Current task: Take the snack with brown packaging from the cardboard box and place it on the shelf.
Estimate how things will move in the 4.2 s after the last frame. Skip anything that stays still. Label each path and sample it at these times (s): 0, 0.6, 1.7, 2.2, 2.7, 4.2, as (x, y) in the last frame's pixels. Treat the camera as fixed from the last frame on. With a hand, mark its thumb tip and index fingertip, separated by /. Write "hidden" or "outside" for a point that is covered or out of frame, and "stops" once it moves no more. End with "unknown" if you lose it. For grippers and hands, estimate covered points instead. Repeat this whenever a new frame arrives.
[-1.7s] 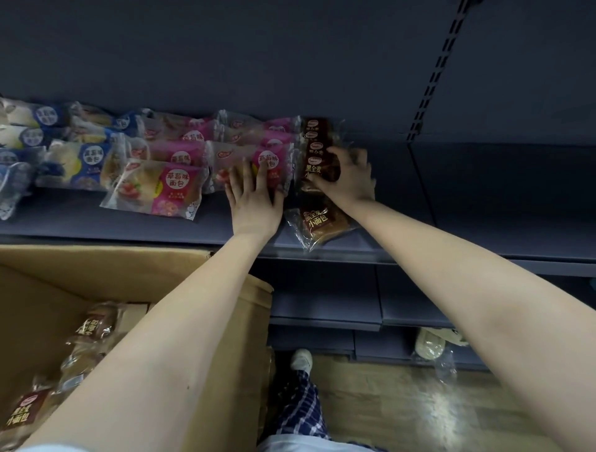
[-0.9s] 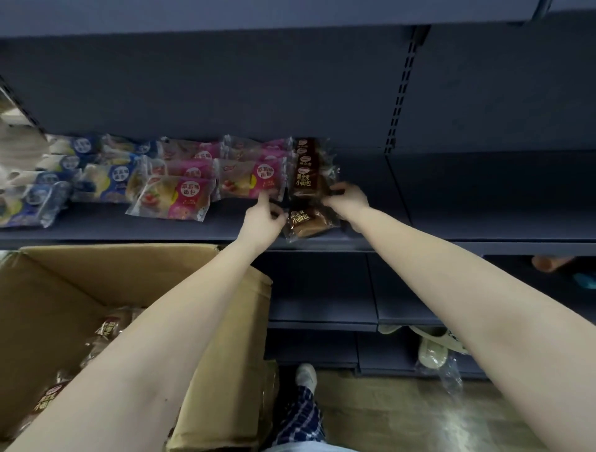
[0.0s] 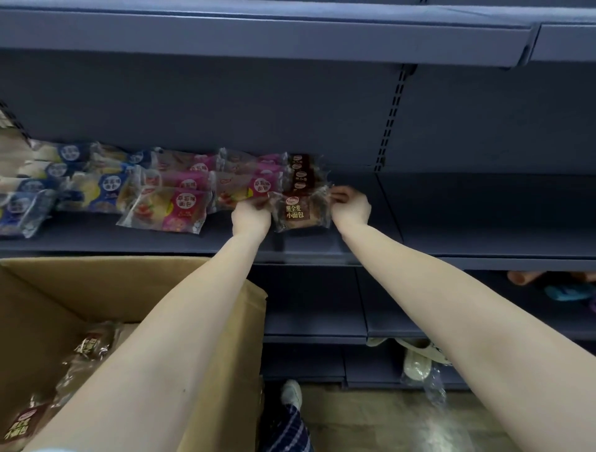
left hand: (269, 198)/(268, 200) (254, 200)/(251, 188) (223, 221)/(210, 199) (230, 238)/(218, 216) (290, 233)/(286, 220) (43, 306)/(57, 294)
right hand: (337, 205)/(327, 192) (329, 201)/(341, 188) (304, 227)/(306, 199) (310, 225)/(339, 204) (325, 219)/(343, 208) (96, 291)/(71, 274)

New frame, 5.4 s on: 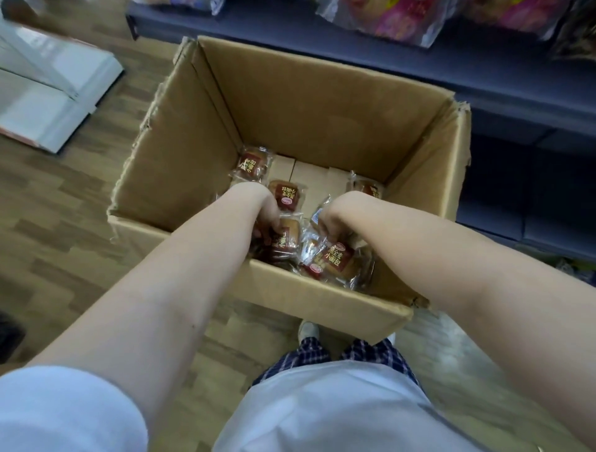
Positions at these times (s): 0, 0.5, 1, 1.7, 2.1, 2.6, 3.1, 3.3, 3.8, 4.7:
brown bread snack packet: (285, 237) (287, 241) (288, 230) (280, 90) (392, 48) (526, 66) outside outside outside outside
brown bread snack packet: (339, 258) (330, 238) (331, 228) (353, 84) (501, 50) outside outside outside outside outside
left hand: (276, 232)/(265, 237) (265, 227)/(260, 224) (267, 210)/(263, 208) (245, 42)/(258, 56) outside/(380, 8) (529, 3)/(528, 7) outside outside outside outside
right hand: (336, 241)/(333, 237) (313, 223)/(313, 222) (316, 210)/(316, 212) (374, 24)/(362, 36) outside outside outside outside outside outside

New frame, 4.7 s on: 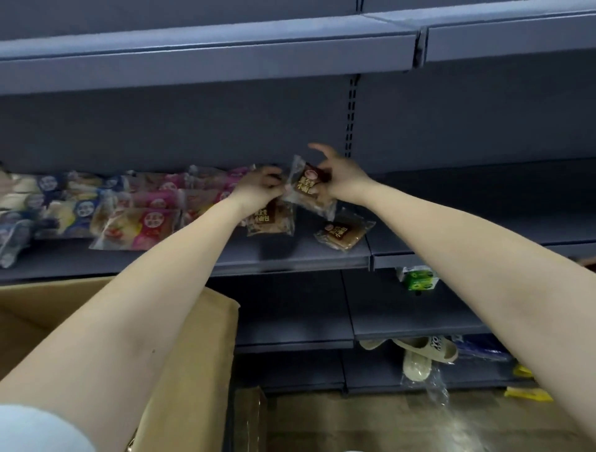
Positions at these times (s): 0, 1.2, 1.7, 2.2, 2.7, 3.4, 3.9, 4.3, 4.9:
brown bread snack packet: (311, 187) (277, 232) (271, 234) stops
brown bread snack packet: (344, 232) (344, 232) (344, 232) (344, 232) (346, 236) (348, 197) (325, 180) (309, 176) (309, 174)
left hand: (291, 185)/(282, 173) (229, 222)/(226, 220) (259, 250)/(252, 213) (269, 228)/(261, 198) (336, 222)/(327, 199) (328, 188)/(316, 183) (304, 199)/(286, 176) (301, 190)/(284, 169) (297, 192)/(286, 172)
right hand: (313, 192)/(311, 145) (302, 222)/(297, 213) (291, 222)/(289, 212) (309, 200)/(311, 197) (351, 225)/(357, 220) (357, 193)/(356, 190) (345, 172)/(340, 173) (328, 167)/(324, 167) (325, 168)/(330, 163)

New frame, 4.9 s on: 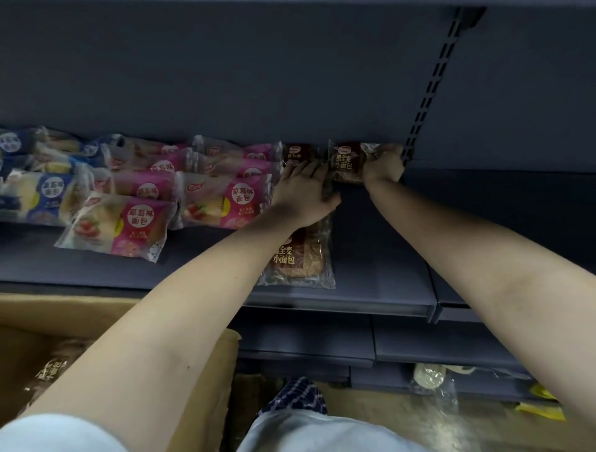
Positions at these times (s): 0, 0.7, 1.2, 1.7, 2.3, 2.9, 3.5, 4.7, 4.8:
brown bread snack packet: hidden hidden hidden hidden hidden hidden (34, 449) (20, 430) (24, 425)
left hand: (337, 191)/(324, 159) (334, 185)/(318, 156) (318, 229)/(296, 198) (232, 250)/(203, 222) outside (20, 421)/(22, 395) outside/(20, 437) (40, 398)/(40, 385) (40, 393)/(40, 383)
right hand: (376, 158)/(384, 149) (371, 148)/(381, 117) (368, 184)/(362, 154) (254, 204)/(239, 173) outside (40, 408)/(36, 393) outside/(58, 424) (80, 395)/(98, 347) (75, 394)/(95, 346)

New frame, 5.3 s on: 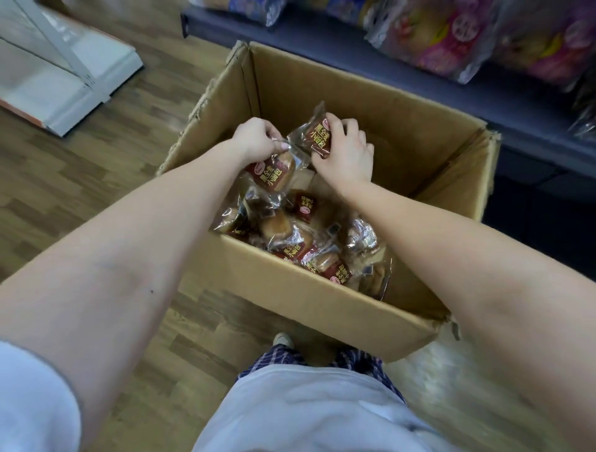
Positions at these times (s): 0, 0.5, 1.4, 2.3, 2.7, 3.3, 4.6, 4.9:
brown bread snack packet: (274, 171) (280, 101) (375, 61) outside outside outside outside outside
brown bread snack packet: (317, 136) (347, 44) (466, 13) outside outside outside outside outside
left hand: (290, 145)/(284, 143) (286, 53)/(276, 55) outside/(351, 2) outside outside outside outside outside
right hand: (317, 150)/(330, 112) (343, 67)/(373, 13) (457, 48)/outside outside outside outside outside outside

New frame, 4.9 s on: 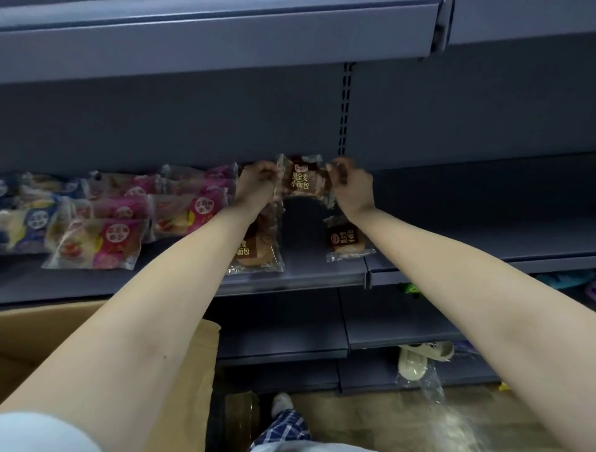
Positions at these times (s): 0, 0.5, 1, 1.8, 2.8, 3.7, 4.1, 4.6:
brown bread snack packet: (347, 239) (347, 239) (347, 239) (347, 239) (348, 233) (330, 213) (314, 209) (318, 196)
left hand: (281, 172)/(283, 172) (273, 166)/(276, 165) (274, 190)/(266, 172) (274, 196)/(264, 175) (350, 237)/(333, 203) (315, 215)/(305, 204) (289, 204)/(287, 198) (284, 224)/(268, 198)
right hand: (332, 165)/(333, 163) (329, 153)/(329, 159) (345, 173)/(336, 168) (322, 167)/(326, 166) (350, 228)/(352, 208) (353, 198)/(354, 195) (341, 199)/(336, 195) (348, 202)/(344, 193)

